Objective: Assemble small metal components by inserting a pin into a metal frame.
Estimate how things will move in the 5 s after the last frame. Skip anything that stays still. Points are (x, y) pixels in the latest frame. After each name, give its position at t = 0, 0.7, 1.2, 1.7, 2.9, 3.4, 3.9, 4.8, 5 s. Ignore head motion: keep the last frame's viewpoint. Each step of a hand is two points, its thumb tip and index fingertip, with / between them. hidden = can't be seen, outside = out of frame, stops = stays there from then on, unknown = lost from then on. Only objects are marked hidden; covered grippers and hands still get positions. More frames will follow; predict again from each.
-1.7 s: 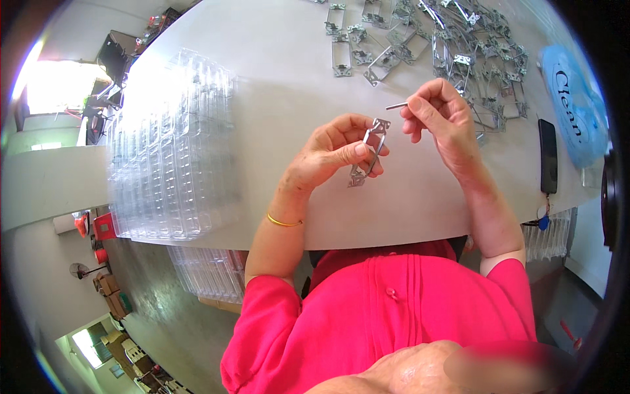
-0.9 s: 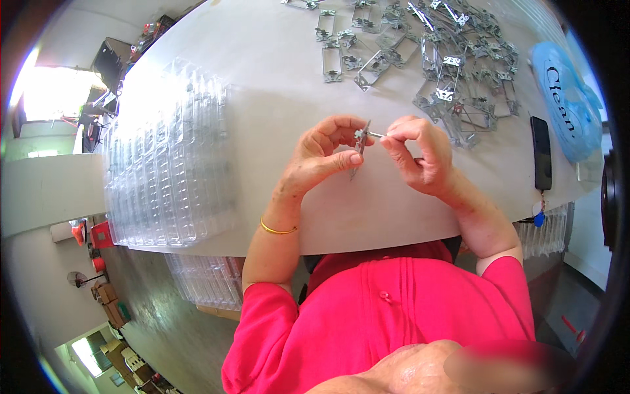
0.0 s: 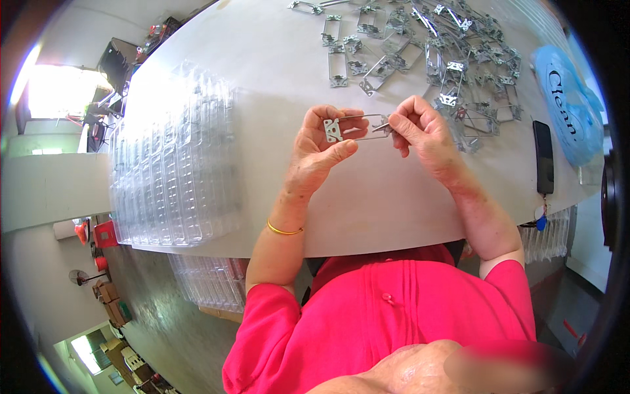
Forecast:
thin metal pin: (381, 127) (388, 115) (386, 118) (385, 121) (392, 138) (396, 150) (390, 118) (377, 119) (378, 127)
rectangular metal frame: (357, 127) (356, 141) (360, 142) (360, 143) (365, 146) (375, 158) (358, 144) (366, 149) (368, 154)
left hand: (354, 141)/(342, 115) (341, 127)/(352, 140) (347, 131)/(353, 145) (350, 135)/(355, 146) (367, 156)/(363, 154) (373, 168)/(372, 159) (346, 135)/(357, 137) (364, 158)/(359, 158) (366, 163)/(360, 162)
right hand: (394, 116)/(398, 123) (401, 117)/(409, 113) (397, 122)/(407, 119) (396, 124)/(409, 128) (393, 128)/(387, 127) (386, 132)/(388, 134) (409, 113)/(412, 109) (392, 121)/(396, 139) (392, 120)/(388, 130)

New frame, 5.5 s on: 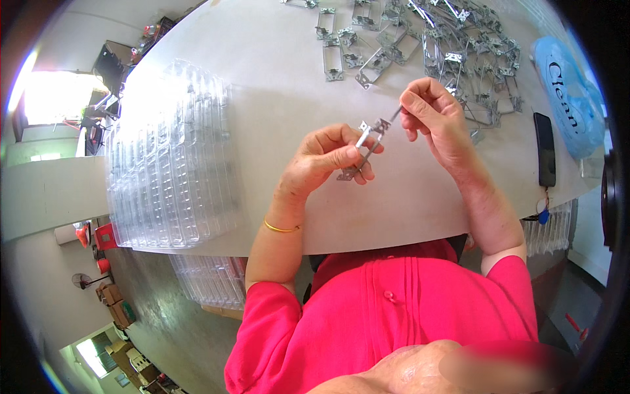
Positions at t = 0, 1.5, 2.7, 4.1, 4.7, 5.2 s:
thin metal pin: (396, 113) (382, 112) (380, 110) (385, 108) (376, 114) (387, 109)
rectangular metal frame: (364, 150) (365, 147) (376, 136) (370, 143) (373, 142) (382, 136)
left hand: (360, 152)/(359, 157) (346, 147)/(367, 136) (358, 139)/(363, 140) (361, 143)/(371, 124) (368, 154)/(372, 118) (376, 152)/(389, 121)
right hand: (406, 97)/(405, 102) (399, 108)/(404, 109) (398, 98)/(396, 106) (402, 113)/(408, 109) (395, 115)/(402, 128) (400, 108)/(406, 121)

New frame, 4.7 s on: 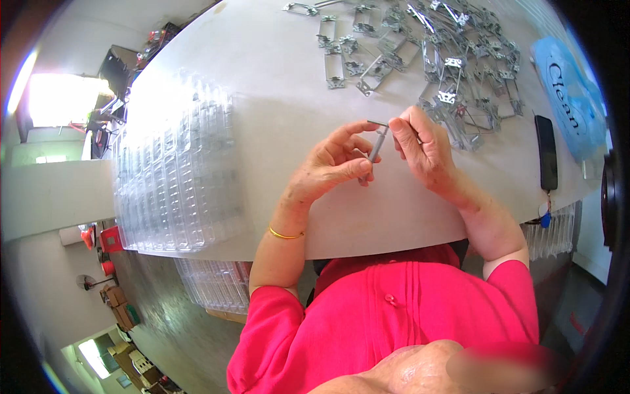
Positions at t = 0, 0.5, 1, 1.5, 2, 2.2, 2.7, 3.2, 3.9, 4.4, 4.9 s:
thin metal pin: (378, 123) (389, 117) (393, 123) (403, 118) (384, 123) (385, 121) (384, 133) (386, 141) (392, 148) (395, 156) (384, 129)
rectangular metal frame: (375, 151) (384, 145) (375, 148) (365, 151) (366, 152) (364, 151) (369, 160) (377, 159) (374, 169) (378, 190) (357, 159)
left hand: (369, 163)/(374, 127) (378, 160)/(391, 130) (379, 172)/(394, 139) (356, 154)/(365, 122) (355, 157)/(364, 122) (352, 153)/(362, 118) (363, 171)/(375, 132) (366, 177)/(381, 135) (361, 185)/(375, 130) (362, 204)/(385, 141) (349, 164)/(365, 126)
right hand: (396, 124)/(403, 136) (402, 117)/(407, 130) (399, 125)/(401, 129) (407, 111)/(407, 103) (399, 128)/(402, 120) (396, 126)/(401, 121) (388, 136)/(400, 148) (395, 145)/(383, 145) (386, 134)/(384, 147) (387, 136)/(386, 147) (402, 125)/(407, 123)

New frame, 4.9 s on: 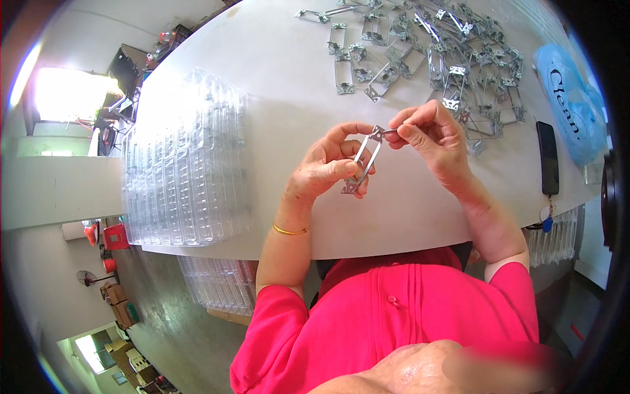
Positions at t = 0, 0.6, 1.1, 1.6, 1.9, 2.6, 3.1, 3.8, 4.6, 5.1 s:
thin metal pin: (390, 131) (387, 132) (384, 133) (387, 130) (385, 129) (398, 125) (402, 123) (400, 123) (383, 140) hidden
rectangular metal frame: (364, 160) (367, 152) (364, 158) (364, 156) (294, 173) (120, 212) (143, 200) (146, 197) hidden hidden
left hand: (356, 164)/(371, 129) (367, 161)/(367, 136) (358, 159)/(349, 148) (349, 170)/(344, 168) (288, 199)/(281, 198) (125, 222)/(123, 225) (147, 212)/(145, 212) (154, 210)/(154, 211) (170, 159)/(163, 147) (310, 47)/(309, 44)
right hand: (407, 128)/(412, 126) (398, 139)/(408, 136) (391, 132)/(401, 132) (389, 127)/(396, 130) (395, 124)/(401, 126) (405, 112)/(412, 118) (410, 114)/(419, 118) (406, 116)/(415, 119) (387, 130)/(393, 132) (378, 145)/(387, 142)

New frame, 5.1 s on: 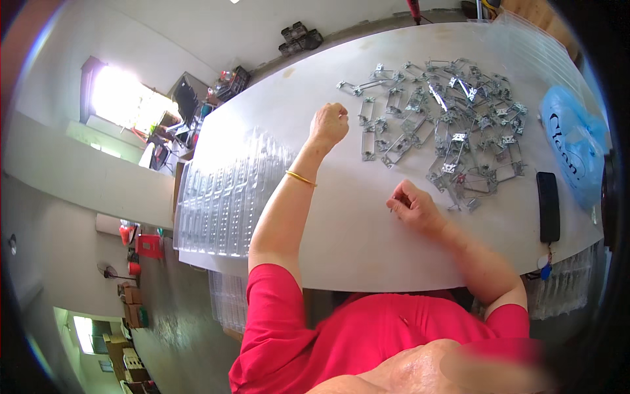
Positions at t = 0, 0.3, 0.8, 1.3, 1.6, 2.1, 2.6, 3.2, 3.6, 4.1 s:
thin metal pin: hidden hidden hidden (400, 198) (408, 197) (412, 198) (410, 196) (402, 185) stops
rectangular metal frame: (370, 85) (370, 85) (375, 86) (366, 137) (387, 182) (389, 189) (386, 197) (386, 206) stops
left hand: (345, 118)/(345, 115) (347, 101)/(351, 88) (366, 93)/(365, 94) (362, 124)/(371, 132) (369, 178)/(377, 188) (389, 205)/(381, 175) (387, 200)/(388, 188) (379, 201)/(400, 202) (373, 198)/(395, 198) (377, 202)/(395, 200)
right hand: (390, 203)/(398, 201) (389, 211)/(397, 205) (388, 211)/(395, 206) (401, 186)/(402, 186) (407, 180)/(403, 178) (411, 177)/(410, 181) (410, 181)/(409, 181) (414, 184)/(413, 176) (412, 187)/(413, 184) (410, 191)/(412, 188)

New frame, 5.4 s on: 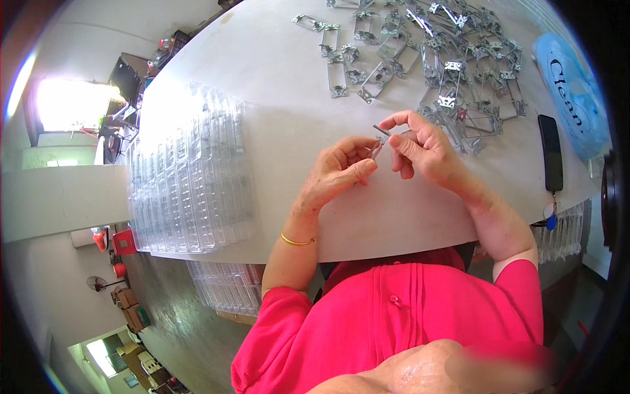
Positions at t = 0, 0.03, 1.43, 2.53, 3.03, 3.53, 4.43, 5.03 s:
thin metal pin: (382, 130) (382, 130) (390, 124) (381, 138) (388, 142) (396, 112) (382, 140) (383, 137)
rectangular metal frame: (372, 158) (372, 158) (364, 152) (378, 167) (380, 174) (362, 156) (369, 156) (360, 142)
left hand: (373, 161)/(375, 142) (374, 162)/(375, 143) (352, 150)/(375, 142) (378, 180)/(381, 153) (380, 183)/(382, 160) (356, 154)/(373, 146) (368, 164)/(374, 147) (362, 161)/(361, 121)
right hand: (394, 135)/(387, 129) (393, 134)/(386, 129) (409, 124)/(410, 123) (396, 128)/(403, 158) (391, 147)/(387, 151) (404, 120)/(392, 129) (390, 148)/(393, 149) (389, 143)/(388, 151)

